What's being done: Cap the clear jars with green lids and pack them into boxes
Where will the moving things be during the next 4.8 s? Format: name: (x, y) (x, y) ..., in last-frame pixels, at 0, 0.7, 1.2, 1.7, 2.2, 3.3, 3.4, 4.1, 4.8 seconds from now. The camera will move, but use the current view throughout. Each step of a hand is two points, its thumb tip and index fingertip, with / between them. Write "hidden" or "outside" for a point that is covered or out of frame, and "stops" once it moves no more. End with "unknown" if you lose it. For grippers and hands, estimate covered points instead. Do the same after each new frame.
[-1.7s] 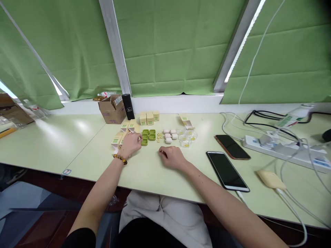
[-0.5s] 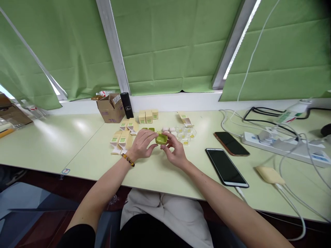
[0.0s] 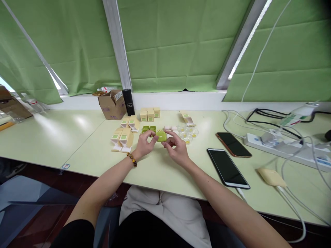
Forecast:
green plastic lid: (161, 136) (158, 135) (154, 129) (152, 129) (155, 131) (162, 138) (162, 138) (163, 139) (161, 136)
left hand: (158, 135)/(156, 138) (158, 139)/(161, 130) (153, 131)/(154, 122) (151, 130)/(152, 122) (154, 133)/(156, 125) (162, 144)/(161, 133) (163, 144)/(161, 133) (163, 146)/(162, 134) (163, 141)/(161, 132)
right hand: (163, 142)/(163, 132) (165, 140)/(163, 135) (160, 146)/(156, 143) (162, 145)/(157, 145) (164, 137)/(162, 135) (166, 138)/(164, 138) (166, 138)/(164, 138) (166, 139)/(164, 141) (163, 142)/(164, 131)

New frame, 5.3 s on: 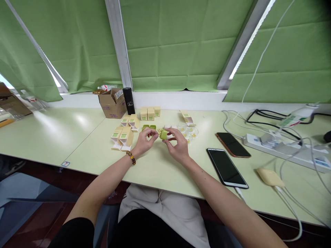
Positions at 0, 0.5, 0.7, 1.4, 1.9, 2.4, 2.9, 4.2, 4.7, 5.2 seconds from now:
left hand: (159, 134)/(157, 135) (160, 134)/(157, 136) (160, 134)/(157, 136) (156, 131)/(154, 135) (162, 140)/(162, 129) (161, 139)/(162, 130) (161, 140)/(162, 130) (158, 135)/(156, 137) (157, 134)/(158, 129) (164, 141)/(162, 130)
right hand: (164, 139)/(165, 130) (162, 140)/(163, 131) (162, 140)/(163, 131) (163, 139)/(164, 130) (165, 139)/(163, 129) (164, 141)/(161, 136) (164, 140)/(159, 136) (164, 141)/(163, 130) stops

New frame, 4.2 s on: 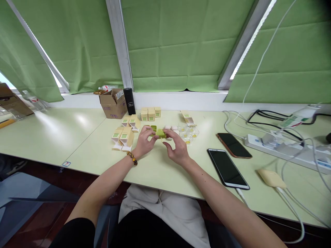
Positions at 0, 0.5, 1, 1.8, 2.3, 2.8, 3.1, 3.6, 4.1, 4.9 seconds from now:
small pale yellow loop: hidden (164, 134) (160, 134) (152, 131) (151, 130) (152, 130) (152, 131) (155, 135) (157, 136) (157, 137)
left hand: (159, 136)/(157, 137) (157, 134)/(158, 130) (165, 141)/(163, 130) (160, 135)/(157, 126) (157, 133)/(155, 124) (158, 134)/(156, 125) (160, 137)/(156, 127) (162, 140)/(159, 130) (164, 142)/(161, 132) (164, 143)/(162, 133)
right hand: (165, 142)/(164, 130) (164, 139)/(165, 131) (165, 138)/(164, 130) (173, 138)/(170, 134) (172, 130)/(169, 131) (171, 134)/(172, 129) (169, 134)/(170, 128) (165, 135)/(165, 131) (165, 136)/(165, 133) (166, 136)/(164, 136)

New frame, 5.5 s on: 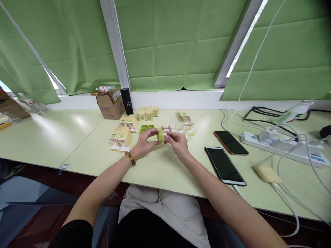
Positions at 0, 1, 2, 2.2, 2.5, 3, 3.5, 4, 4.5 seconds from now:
left hand: (163, 143)/(160, 132) (160, 136)/(163, 140) (164, 133)/(163, 136) (163, 132)/(162, 136) (168, 137)/(164, 135) (165, 134)/(163, 137) (165, 134)/(160, 139) (166, 136)/(165, 129) (165, 136)/(164, 129)
right hand: (163, 135)/(162, 135) (161, 140)/(159, 133) (164, 138)/(160, 131) (164, 138)/(160, 131) (165, 138)/(160, 130) stops

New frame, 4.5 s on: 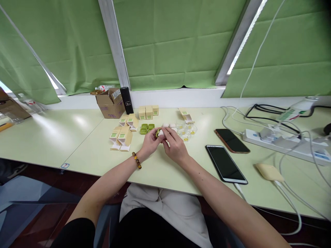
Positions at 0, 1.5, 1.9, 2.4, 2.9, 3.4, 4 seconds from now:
green plastic lid: (158, 132) (161, 135) (165, 132) (164, 131) (155, 128) (153, 127) (151, 125)
small pale yellow loop: hidden hidden hidden (168, 131) (159, 129) (151, 127) hidden
white rounded insert: (161, 132) (162, 131) (162, 129) hidden hidden hidden (153, 129)
clear jar with yellow label: hidden hidden hidden hidden hidden (167, 143) (164, 135)
left hand: (165, 135)/(164, 128) (158, 130)/(162, 129) (159, 129)/(163, 127) (166, 140)/(164, 127) (159, 130)/(154, 124) (156, 129)/(152, 124) (151, 125)/(150, 125)
right hand: (164, 139)/(160, 127) (161, 138)/(165, 127) (163, 135)/(167, 128) (162, 133)/(166, 128) (185, 132)/(179, 129) (173, 139)/(171, 142) (167, 130)/(167, 131)

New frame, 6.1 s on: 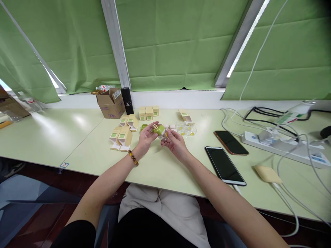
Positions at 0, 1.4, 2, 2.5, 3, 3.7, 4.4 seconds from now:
green plastic lid: (160, 129) (164, 131) (164, 130) (166, 128) (170, 127) (161, 132) (162, 141)
small pale yellow loop: (156, 127) (164, 126) (163, 126) (164, 124) (166, 124) (160, 130) (162, 139)
white rounded insert: hidden (164, 135) (164, 134) (168, 132) (173, 131) hidden hidden
clear jar with yellow label: (165, 135) (164, 135) (164, 134) (168, 132) (173, 130) (162, 137) (163, 144)
left hand: (159, 134)/(158, 123) (163, 134)/(160, 128) (163, 134)/(159, 129) (160, 132)/(158, 126) (158, 130)/(157, 128) (163, 136)/(159, 129) (162, 145)/(164, 137)
right hand: (167, 131)/(166, 134) (163, 136)/(166, 127) (159, 140)/(164, 125) (172, 129)/(171, 126) (177, 128)/(168, 130) (163, 142)/(166, 129) (181, 124)/(179, 121)

